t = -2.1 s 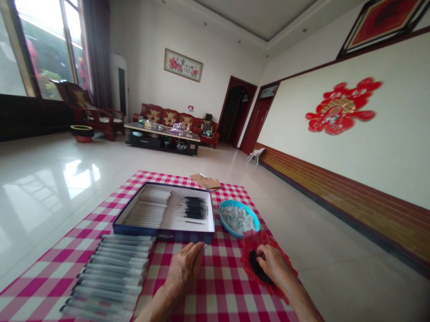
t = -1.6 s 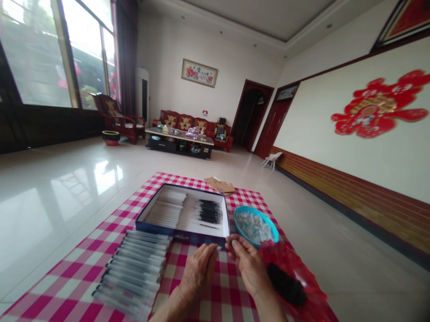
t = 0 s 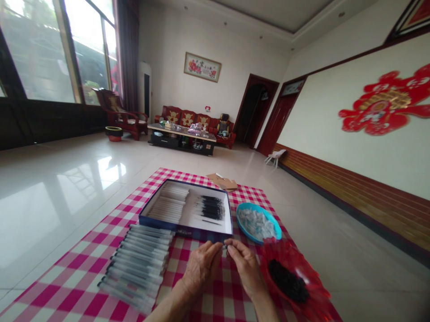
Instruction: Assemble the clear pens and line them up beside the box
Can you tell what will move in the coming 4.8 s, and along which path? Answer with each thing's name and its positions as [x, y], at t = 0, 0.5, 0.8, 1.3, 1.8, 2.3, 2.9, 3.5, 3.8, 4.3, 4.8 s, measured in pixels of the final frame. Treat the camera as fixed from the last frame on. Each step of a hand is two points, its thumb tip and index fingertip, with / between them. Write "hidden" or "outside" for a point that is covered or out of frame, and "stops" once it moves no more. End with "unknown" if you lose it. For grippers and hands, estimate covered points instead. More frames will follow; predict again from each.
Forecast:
clear pen: [223, 247] [222, 246] [222, 246] [225, 249] [224, 250] [224, 250] [224, 250] [214, 244] [211, 237] [210, 246] [220, 240]
left hand: [218, 251]/[224, 249] [218, 247]/[222, 245] [219, 248]/[223, 246] [222, 252]/[226, 252] [221, 251]/[224, 254] [221, 252]/[224, 254] [220, 252]/[223, 256] [222, 253]/[227, 247] [212, 242]/[212, 234] [215, 239]/[215, 229] [217, 248]/[221, 237]
right hand: [229, 245]/[226, 242] [227, 246]/[225, 240] [228, 246]/[226, 245] [230, 243]/[229, 255] [229, 247]/[227, 256] [230, 247]/[227, 255] [230, 247]/[228, 260] [232, 241]/[227, 261] [229, 243]/[220, 258] [212, 264]/[216, 288] [268, 228]/[262, 227]

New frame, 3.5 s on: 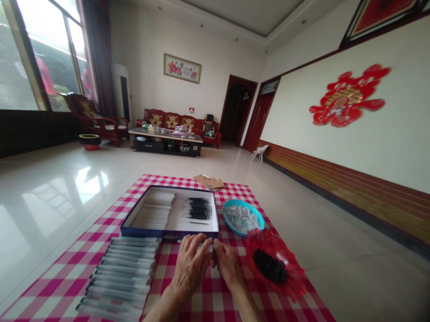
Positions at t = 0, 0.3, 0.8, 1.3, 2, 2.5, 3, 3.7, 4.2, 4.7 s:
clear pen: [200, 243] [198, 237] [196, 246] [206, 239] [209, 241] [210, 242] [210, 242] [211, 242] [208, 244] [204, 244]
clear pen cap: hidden hidden hidden hidden hidden [235, 215] [217, 234] [217, 237] [213, 240] [210, 239]
left hand: [208, 251]/[213, 244] [198, 242]/[198, 234] [200, 239]/[201, 229] [204, 247]/[207, 236] [203, 248]/[208, 238] [204, 249]/[209, 239] [204, 249]/[209, 239] [206, 249]/[210, 240] [205, 248]/[209, 247] [203, 246]/[206, 254]
right hand: [217, 238]/[214, 258] [215, 240]/[208, 256] [198, 263]/[203, 286] [251, 221]/[246, 221] [235, 220]/[236, 222] [237, 209]/[236, 214] [220, 234]/[222, 231] [223, 233]/[222, 229] [216, 239]/[212, 234] [212, 237]/[210, 231]

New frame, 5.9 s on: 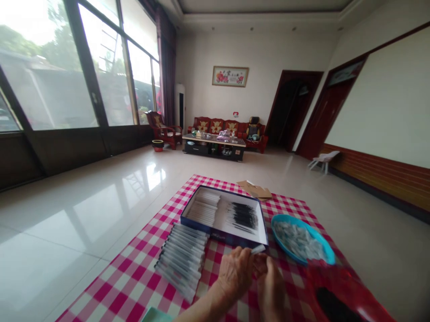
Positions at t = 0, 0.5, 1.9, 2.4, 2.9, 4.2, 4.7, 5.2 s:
clear pen: [253, 252] [194, 231] stops
clear pen: hidden hidden hidden hidden [212, 204] [242, 251] [243, 253] [245, 253]
left hand: [248, 256]/[250, 261] [197, 232]/[200, 234] [180, 222]/[183, 218] [210, 209]/[209, 205] [218, 209]/[217, 203] [239, 257]/[244, 249] [240, 259]/[244, 253] [242, 260]/[247, 253]
right hand: [266, 253]/[259, 252] [255, 255]/[248, 261] [254, 257]/[247, 267] [253, 255]/[247, 265] [253, 255]/[246, 266] [244, 222]/[238, 223] [232, 227]/[233, 221] [231, 221]/[232, 216]

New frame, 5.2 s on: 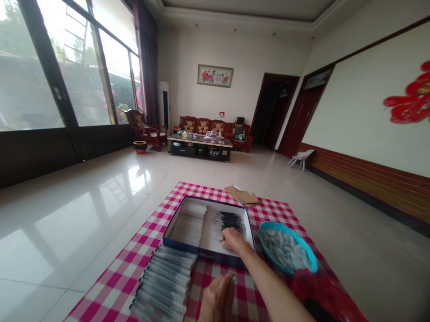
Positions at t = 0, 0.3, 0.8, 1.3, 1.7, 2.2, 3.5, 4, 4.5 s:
clear pen: [234, 278] [228, 274] [245, 287] [220, 301] [225, 303] [220, 304] [224, 305] stops
black ink refill: hidden [237, 217] [266, 269] [258, 294] [250, 295] hidden hidden hidden hidden
left hand: [231, 287]/[236, 277] [226, 283]/[232, 272] [243, 297]/[249, 288] [241, 301]/[242, 293] [241, 306]/[248, 293] [238, 304]/[243, 292] [242, 306]/[247, 303] [241, 312]/[250, 306] [243, 310]/[250, 311]
right hand: [219, 235]/[220, 228] [232, 228]/[229, 219] [268, 271]/[281, 253] [280, 289]/[276, 287] [256, 300]/[249, 298] [315, 310]/[302, 296] [253, 304]/[249, 297] [254, 309]/[249, 302] [255, 308]/[251, 308]

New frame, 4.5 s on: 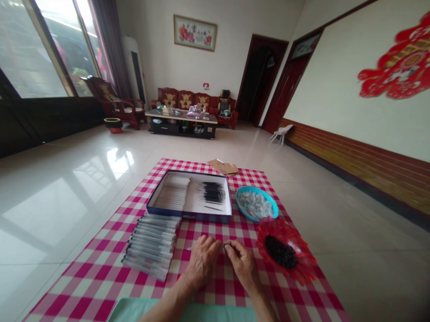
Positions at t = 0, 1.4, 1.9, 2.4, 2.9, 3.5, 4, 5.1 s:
clear pen: [206, 247] [206, 248] [207, 248] [210, 245] [223, 237] [202, 226] [215, 232] [224, 238]
left hand: [218, 248]/[224, 248] [219, 251]/[222, 252] [219, 251]/[222, 253] [220, 250]/[225, 246] [222, 259]/[228, 258] [208, 231]/[211, 227] [216, 238]/[218, 226] [219, 246]/[226, 236]
right hand: [228, 245]/[225, 246] [229, 243]/[226, 252] [228, 243]/[225, 252] [230, 242]/[227, 249] [245, 237]/[236, 245] [235, 235]/[233, 246] [245, 208]/[242, 210] [236, 233]/[234, 227]

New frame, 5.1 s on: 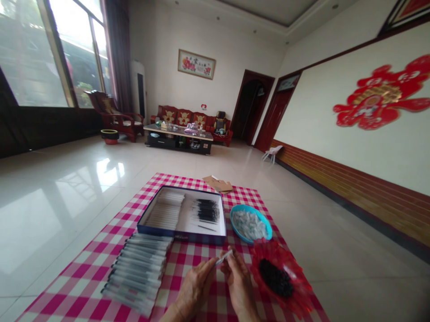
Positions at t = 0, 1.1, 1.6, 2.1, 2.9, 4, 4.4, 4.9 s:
clear pen: [218, 262] [214, 267] [213, 268] [214, 264] [216, 260] [171, 245] [157, 240] [157, 238]
clear pen cap: [226, 256] [218, 263] [218, 264] [221, 261] [222, 259] [180, 245] [168, 241] hidden
left hand: [213, 271]/[220, 259] [212, 271]/[219, 268] [207, 278]/[214, 263] [209, 275]/[216, 260] [212, 273]/[218, 261] unknown
right hand: [230, 256]/[228, 249] [223, 259]/[217, 255] [223, 260]/[218, 256] [225, 259]/[221, 256] [226, 258]/[222, 258] [230, 257]/[219, 253] [224, 259]/[217, 254] [223, 259]/[216, 255]

